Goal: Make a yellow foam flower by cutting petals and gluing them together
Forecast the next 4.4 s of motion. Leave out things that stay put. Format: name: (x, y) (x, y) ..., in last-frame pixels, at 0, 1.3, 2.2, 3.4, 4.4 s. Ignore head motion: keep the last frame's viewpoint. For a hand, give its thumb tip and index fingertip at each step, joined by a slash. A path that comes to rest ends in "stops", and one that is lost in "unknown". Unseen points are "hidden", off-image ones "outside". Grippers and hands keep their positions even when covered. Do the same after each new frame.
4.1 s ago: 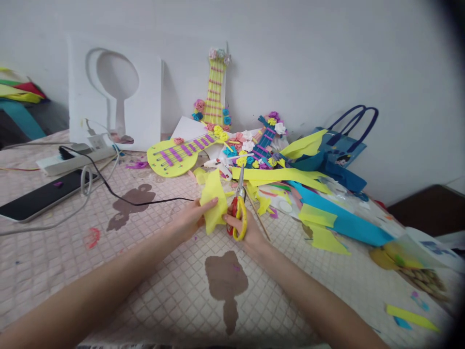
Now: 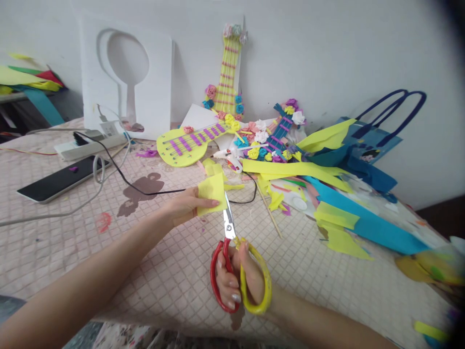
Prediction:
red and yellow handled scissors: (235, 252) (236, 250) (239, 245) (241, 243) (243, 241)
wide yellow paper strip: (211, 194) (213, 197) (216, 200) (218, 207) (220, 211)
left hand: (221, 206)/(223, 195) (223, 213)/(223, 204) (224, 219)/(225, 210) (223, 230)/(230, 215) (223, 236)/(232, 217)
right hand: (246, 241)/(224, 268) (250, 233)/(224, 264) (252, 230)/(231, 260) (256, 228)/(231, 258) (256, 227)/(236, 256)

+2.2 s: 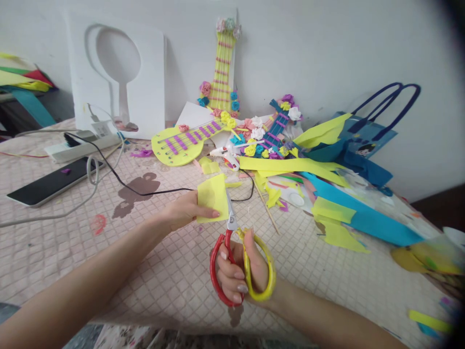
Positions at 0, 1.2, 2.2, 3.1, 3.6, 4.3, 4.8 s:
wide yellow paper strip: (212, 199) (214, 206) (216, 210) (216, 213) (212, 209) stops
left hand: (220, 217)/(222, 208) (220, 229)/(227, 213) (220, 234)/(229, 215) (218, 237)/(228, 218) unknown

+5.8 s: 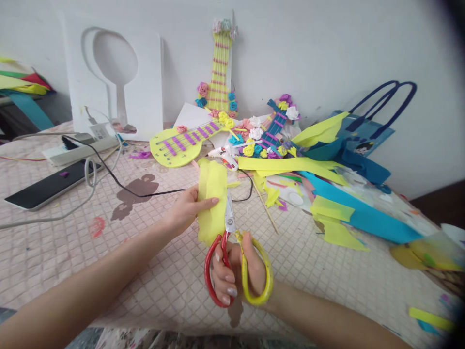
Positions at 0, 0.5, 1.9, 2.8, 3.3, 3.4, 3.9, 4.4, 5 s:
red and yellow handled scissors: (233, 246) (235, 246) (237, 243) (240, 239) (241, 237) (242, 237) (244, 235) (247, 232) (250, 228)
wide yellow paper strip: (211, 202) (213, 202) (215, 203) (218, 205) (219, 207) (220, 207) (220, 209) (221, 211) (222, 214)
narrow yellow paper offcut: hidden (214, 238) (215, 203) hidden hidden hidden hidden hidden hidden
left hand: (220, 201)/(219, 194) (221, 204)/(221, 198) (223, 206)/(222, 198) (225, 211)/(224, 199) (226, 213)/(225, 201) (226, 214)/(225, 200) (228, 215)/(226, 201) (229, 218)/(226, 205) (230, 219)/(229, 206)
right hand: (246, 230)/(224, 261) (248, 230)/(224, 260) (253, 228)/(228, 258) (256, 224)/(230, 254) (257, 222)/(231, 248) (257, 222)/(231, 247) (257, 220)/(235, 244) (261, 217)/(238, 241) (264, 213)/(241, 236)

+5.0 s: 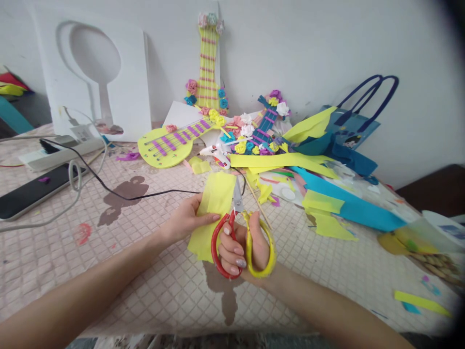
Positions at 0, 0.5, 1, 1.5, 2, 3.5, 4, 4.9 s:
red and yellow handled scissors: (240, 226) (241, 224) (252, 208) (243, 204) hidden (295, 201) stops
wide yellow paper strip: (214, 213) (214, 213) (210, 215) (207, 222) (206, 218) (212, 226) (229, 197) (228, 201)
left hand: (221, 218)/(220, 205) (223, 218)/(221, 207) (219, 214)/(217, 206) (223, 219)/(220, 208) (217, 208)/(216, 203) (221, 230)/(227, 216) (204, 215)/(203, 211) (204, 217)/(209, 211)
right hand: (255, 210)/(232, 235) (255, 209)/(233, 232) (245, 205)/(240, 217) (228, 217)/(236, 213) unknown

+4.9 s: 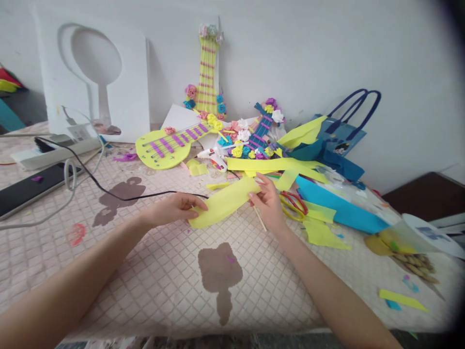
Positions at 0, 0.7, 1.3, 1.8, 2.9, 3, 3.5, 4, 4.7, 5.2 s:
wide yellow paper strip: (224, 203) (219, 205) (222, 207) (222, 205) (221, 209) (221, 208) (207, 224) (212, 215) (210, 224) (212, 219)
left hand: (200, 218)/(206, 213) (201, 219)/(215, 205) (213, 219)/(216, 210) (214, 214)/(210, 214) (213, 215)/(208, 214) (213, 217)/(209, 208) (220, 214)/(219, 216) (207, 200)/(211, 197) (214, 206)/(209, 210) (212, 206)/(211, 208)
right hand: (250, 195)/(256, 176) (236, 208)/(232, 189) (230, 220)/(226, 212) (224, 221)/(226, 219) (242, 200)/(240, 206) (245, 197)/(242, 204) (226, 214)/(220, 214) (231, 209)/(235, 207) (224, 213)/(224, 213) (229, 209)/(229, 206)

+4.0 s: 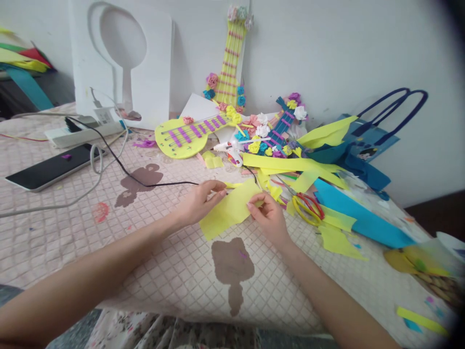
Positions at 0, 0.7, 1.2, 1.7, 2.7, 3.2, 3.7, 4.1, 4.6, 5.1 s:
wide yellow paper strip: (229, 208) (227, 217) (230, 213) (224, 225) (223, 229) (223, 228) (226, 223) (228, 222) (227, 226) (228, 231)
left hand: (226, 193)/(229, 191) (233, 200)/(226, 203) (231, 199)/(229, 201) (224, 184)/(230, 202) (234, 204)/(229, 207) (236, 206)/(229, 209) (235, 214)/(228, 210) (233, 218)/(230, 208) (236, 206)/(232, 204) (236, 208)/(231, 208)
right hand: (249, 205)/(252, 203) (242, 208)/(241, 208) (247, 205)/(247, 202) (248, 208)/(242, 206) (239, 209)/(239, 212) (239, 208)/(240, 212) (239, 208)/(240, 211) (240, 208)/(242, 209) (239, 210)/(240, 210) (238, 209)/(237, 215)

